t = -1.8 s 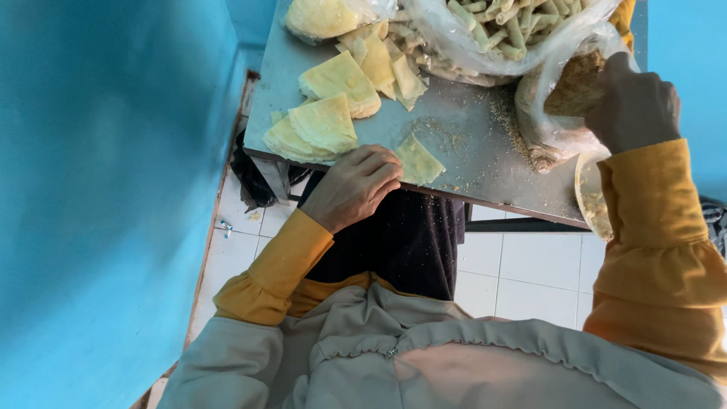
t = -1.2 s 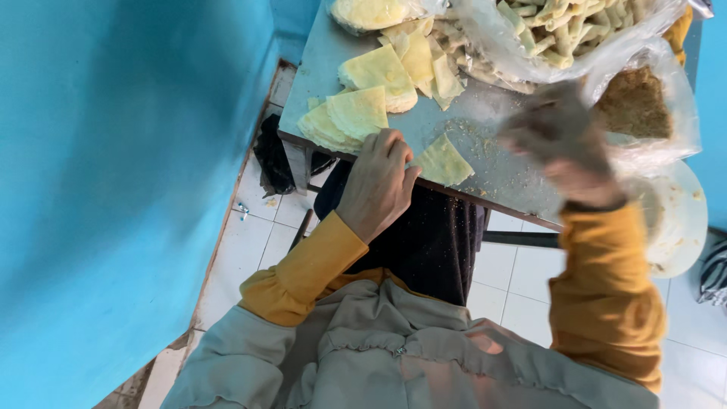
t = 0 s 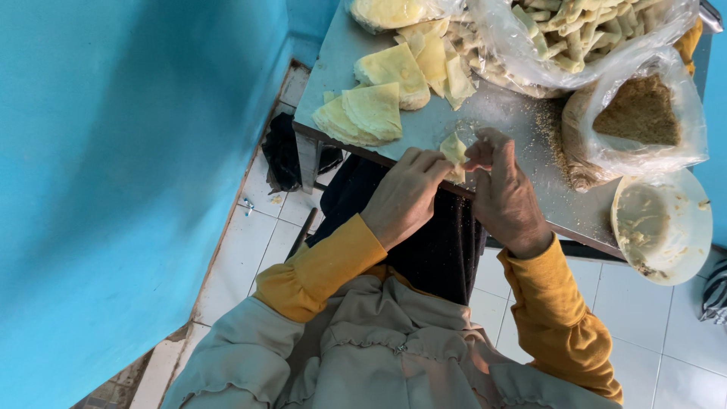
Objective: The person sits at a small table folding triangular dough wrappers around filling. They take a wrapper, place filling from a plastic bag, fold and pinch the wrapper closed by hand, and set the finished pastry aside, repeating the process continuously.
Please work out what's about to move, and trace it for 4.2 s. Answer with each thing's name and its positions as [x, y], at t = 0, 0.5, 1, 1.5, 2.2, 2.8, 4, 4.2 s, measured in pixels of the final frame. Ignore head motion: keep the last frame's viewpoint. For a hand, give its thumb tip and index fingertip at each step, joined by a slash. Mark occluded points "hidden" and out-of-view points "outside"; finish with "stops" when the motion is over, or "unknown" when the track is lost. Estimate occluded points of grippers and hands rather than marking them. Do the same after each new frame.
triangular dough wrapper: [453, 155] [453, 154] [449, 146] [450, 141] [455, 139] [450, 132] hidden hidden
left hand: [428, 187]/[450, 166] [435, 172]/[444, 160] [440, 174]/[445, 161] [445, 155]/[439, 149] [436, 168]/[440, 146] [395, 126]/[401, 93] [365, 125]/[361, 105] [364, 126]/[362, 107]
right hand: [482, 170]/[481, 134] [459, 185]/[472, 142] [457, 158]/[459, 118] [460, 155]/[465, 111] [459, 154]/[475, 125] [459, 145]/[480, 92] [392, 120]/[395, 61] [387, 123]/[392, 66]

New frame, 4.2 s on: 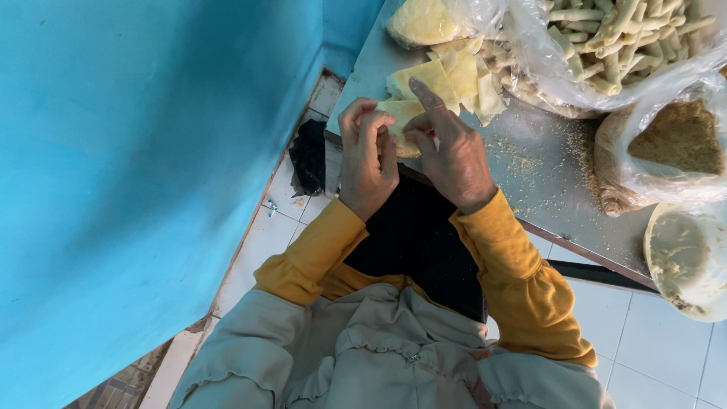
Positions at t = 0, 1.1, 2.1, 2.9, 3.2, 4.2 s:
triangular dough wrapper: hidden [424, 127] [454, 148] [475, 166] [514, 165] [483, 180]
triangular dough wrapper: hidden hidden hidden hidden [454, 153] [395, 115]
torn dough wrapper piece: [400, 120] [543, 102] hidden hidden hidden hidden
left hand: [390, 137]/[390, 118] [412, 120]/[414, 94] [443, 142]/[452, 127] [450, 153]/[446, 156] [418, 136]/[414, 135] [456, 201]/[459, 187]
right hand: [413, 135]/[421, 80] [566, 98]/[569, 57] [466, 150]/[497, 108] [501, 171]/[536, 135] [552, 166]/[571, 144] [497, 198]/[542, 144]

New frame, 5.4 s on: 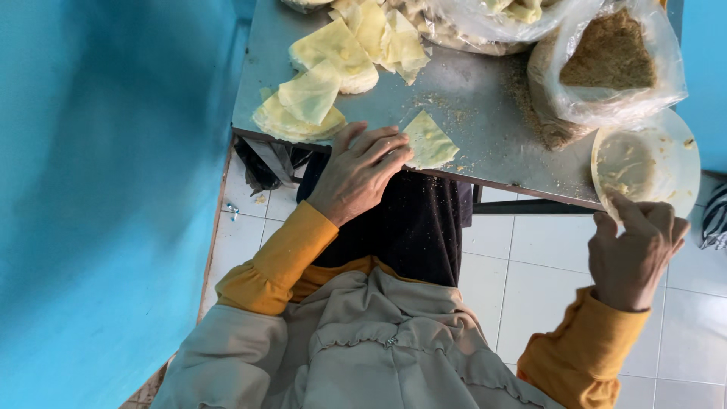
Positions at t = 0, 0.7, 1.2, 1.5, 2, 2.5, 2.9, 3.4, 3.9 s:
left hand: [397, 166]/[407, 154] [399, 165]/[407, 152] [406, 162]/[413, 152] [405, 164]/[414, 150] [408, 165]/[415, 152] [403, 166]/[412, 154] [396, 166]/[406, 152] [397, 166]/[406, 151] [404, 153]/[390, 139]
right hand: [606, 227]/[611, 205] [608, 215]/[608, 209] [437, 166]/[437, 114] [457, 142]/[449, 111] [446, 159]/[425, 127] [438, 170]/[431, 121] [481, 156]/[459, 149] [591, 70]/[605, 44] [614, 49]/[641, 31]

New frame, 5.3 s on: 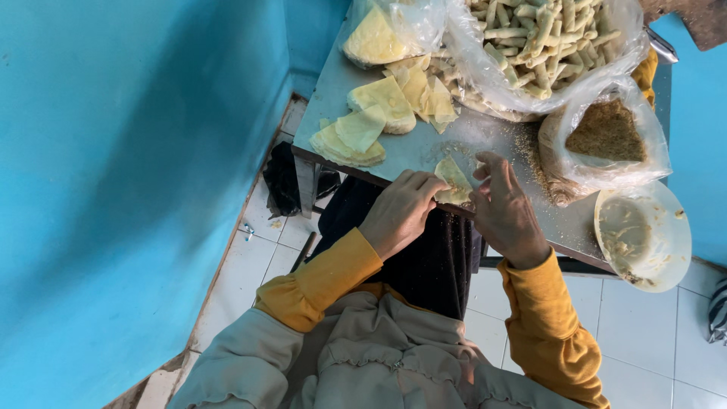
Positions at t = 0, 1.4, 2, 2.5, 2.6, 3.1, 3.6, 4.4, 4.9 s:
triangular dough wrapper: [452, 183] [444, 169] [447, 161] [452, 161] [453, 166] [447, 171] hidden hidden hidden
triangular dough wrapper: [361, 128] [361, 128] [361, 128] [361, 128] [361, 128] [361, 128] [369, 125] [437, 177] [466, 182]
left hand: [431, 203]/[443, 187] [433, 194]/[437, 181] [436, 175]/[435, 166] [429, 177]/[435, 163] [432, 181]/[437, 166] [432, 188]/[423, 177] [365, 121]/[355, 91] [439, 159]/[442, 138] [454, 173]/[456, 150]
right hand: [475, 189]/[480, 158] [455, 182]/[455, 149] [459, 173]/[461, 146] [458, 171]/[464, 147] [459, 168]/[462, 148] [456, 181]/[459, 151] [471, 135]/[474, 96] [457, 177]/[466, 130] [488, 179]/[512, 135]

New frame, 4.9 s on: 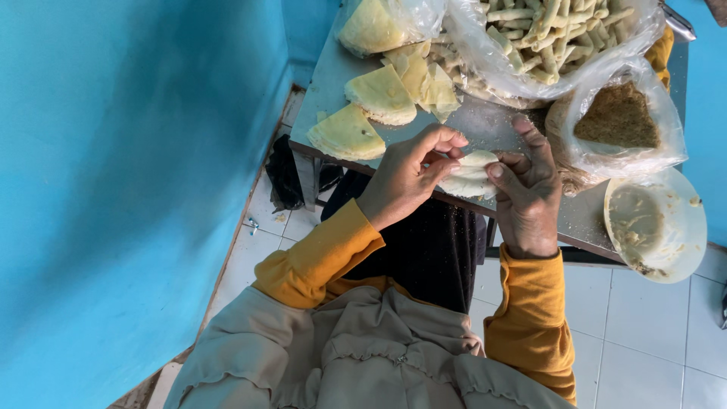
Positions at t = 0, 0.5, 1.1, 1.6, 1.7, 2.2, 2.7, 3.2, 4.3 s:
triangular dough wrapper: [469, 174] [446, 170] [440, 177] [449, 177] stops
left hand: [458, 164]/[459, 140] [420, 199]/[428, 179] [420, 200]/[428, 187] [428, 198]/[434, 187] [431, 198]/[436, 187] [429, 203]/[439, 191] [427, 201]/[439, 192] [426, 199]/[436, 188] [427, 183]/[415, 170]
right hand: [493, 169]/[517, 122] [545, 224]/[559, 193] [608, 273]/[604, 257] [531, 205]/[508, 177] [506, 188]/[480, 160] [464, 201]/[452, 151] [476, 196]/[451, 159] [472, 193]/[450, 169] [616, 120]/[643, 107]

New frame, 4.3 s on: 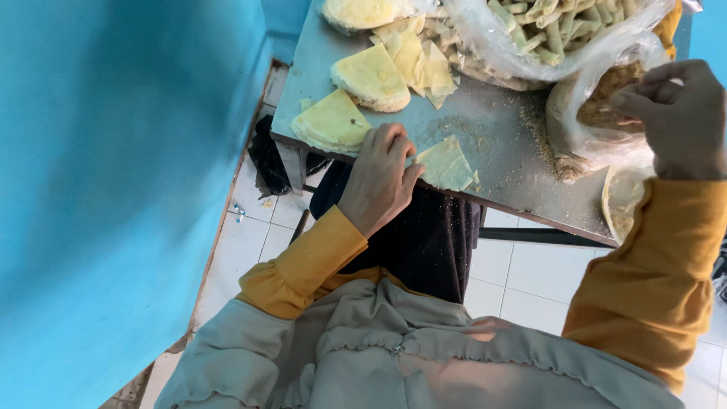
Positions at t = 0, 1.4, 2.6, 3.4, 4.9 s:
triangular dough wrapper: [448, 165] [455, 160] [447, 139] [449, 138] hidden
left hand: [421, 170]/[408, 157] [433, 182]/[444, 163] [436, 149]/[435, 145] [429, 153]/[432, 140] [312, 121]/[325, 96]
right hand: [614, 99]/[641, 84] [485, 165]/[486, 126] [448, 157]/[452, 118] [463, 148]/[466, 120] [527, 42]/outside

